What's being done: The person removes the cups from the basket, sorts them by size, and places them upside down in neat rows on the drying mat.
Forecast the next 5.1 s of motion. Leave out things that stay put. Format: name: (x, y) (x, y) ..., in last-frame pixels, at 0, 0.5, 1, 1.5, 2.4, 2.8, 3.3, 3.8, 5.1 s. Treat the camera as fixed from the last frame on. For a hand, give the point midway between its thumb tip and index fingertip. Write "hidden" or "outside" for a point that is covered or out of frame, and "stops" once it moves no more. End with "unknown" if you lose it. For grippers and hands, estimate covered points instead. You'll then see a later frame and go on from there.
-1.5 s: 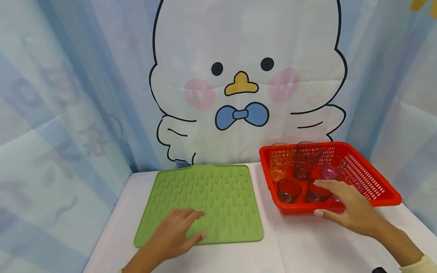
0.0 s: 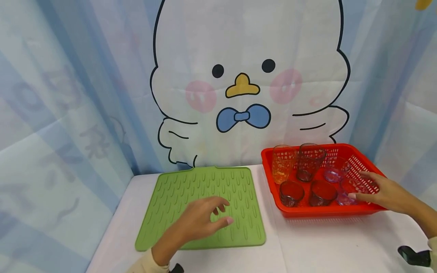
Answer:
small clear blue-tinted glass: (351, 193) (351, 193) (351, 193) (349, 191) (342, 178) (325, 186) (308, 200) (300, 204) (289, 209)
left hand: (232, 211) (241, 211) (255, 208) (265, 204) (288, 195) (294, 191) (300, 198) (297, 203) (286, 201)
right hand: (357, 184) (356, 189) (356, 190) (352, 188) (343, 174) (324, 184) (307, 198) (300, 203) (285, 214)

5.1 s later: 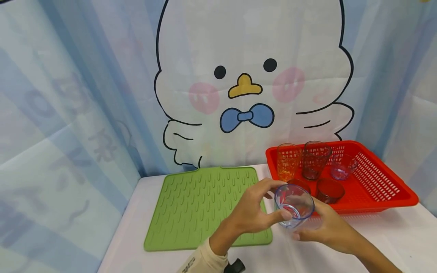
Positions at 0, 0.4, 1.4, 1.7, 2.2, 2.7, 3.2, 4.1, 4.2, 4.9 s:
small clear blue-tinted glass: (294, 206) (292, 204) (284, 202) (283, 202) (277, 204) (274, 206) (270, 212) (268, 213) (268, 213) (259, 212)
left hand: (290, 198) (288, 196) (276, 194) (273, 197) (269, 203) (266, 207) (258, 211) (203, 226) (196, 228) (166, 233)
right hand: (290, 212) (282, 211) (291, 205) (291, 201) (288, 198) (282, 200) (277, 204) (273, 205) (273, 205) (263, 205)

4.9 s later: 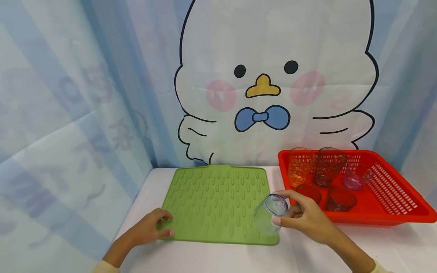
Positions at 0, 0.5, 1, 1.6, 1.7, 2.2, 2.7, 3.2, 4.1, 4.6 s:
small clear blue-tinted glass: (270, 213) (258, 204) (234, 197) (214, 190) (211, 188) (194, 184) (190, 182) stops
right hand: (274, 206) (260, 198) (235, 190) (214, 183) (210, 182) (196, 178) (191, 175) (191, 175) (206, 174) (224, 187)

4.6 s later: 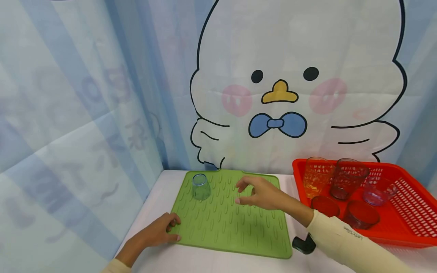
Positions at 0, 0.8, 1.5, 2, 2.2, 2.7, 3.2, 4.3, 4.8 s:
small smoky gray glass: (361, 215) (361, 215) (361, 215) (361, 215) (361, 215) (361, 215) (362, 215) (358, 195) (335, 197)
left hand: (182, 230) (183, 232) (183, 232) (184, 232) (184, 232) (183, 232) (184, 232) (183, 232) (193, 230)
right hand: (237, 194) (293, 204) (339, 198) (356, 199) (358, 203) (361, 210) (363, 212) (356, 193) (334, 195)

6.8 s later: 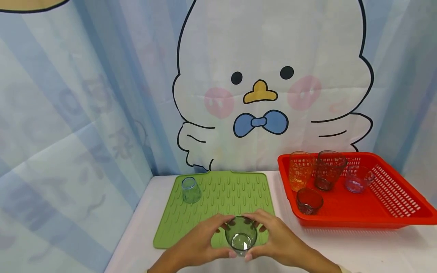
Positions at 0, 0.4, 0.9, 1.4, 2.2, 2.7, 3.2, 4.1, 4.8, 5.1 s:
small smoky gray glass: (241, 234) (237, 237) (235, 235) (236, 233) (234, 236) (237, 232) (238, 232) (237, 231) (238, 226) (237, 224)
left hand: (237, 232) (237, 233) (236, 234) (237, 232) (234, 230) (232, 228) (230, 233) (208, 236) (178, 234) (174, 236)
right hand: (242, 234) (243, 236) (243, 237) (238, 239) (240, 239) (245, 231) (247, 228) (244, 227) (244, 223) (242, 220)

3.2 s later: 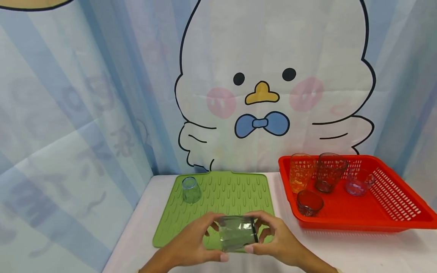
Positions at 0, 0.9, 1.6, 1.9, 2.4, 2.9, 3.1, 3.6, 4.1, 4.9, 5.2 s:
small smoky gray glass: (238, 233) (237, 231) (238, 227) (237, 224) (229, 213) (223, 206) (221, 204) (221, 196) (219, 190) (216, 187) (214, 187)
left hand: (230, 234) (208, 235) (178, 234) (173, 235) stops
right hand: (247, 229) (244, 228) (244, 223) (242, 220) (232, 208) (227, 200) (226, 198) (222, 190) (218, 184) (216, 181) (214, 181)

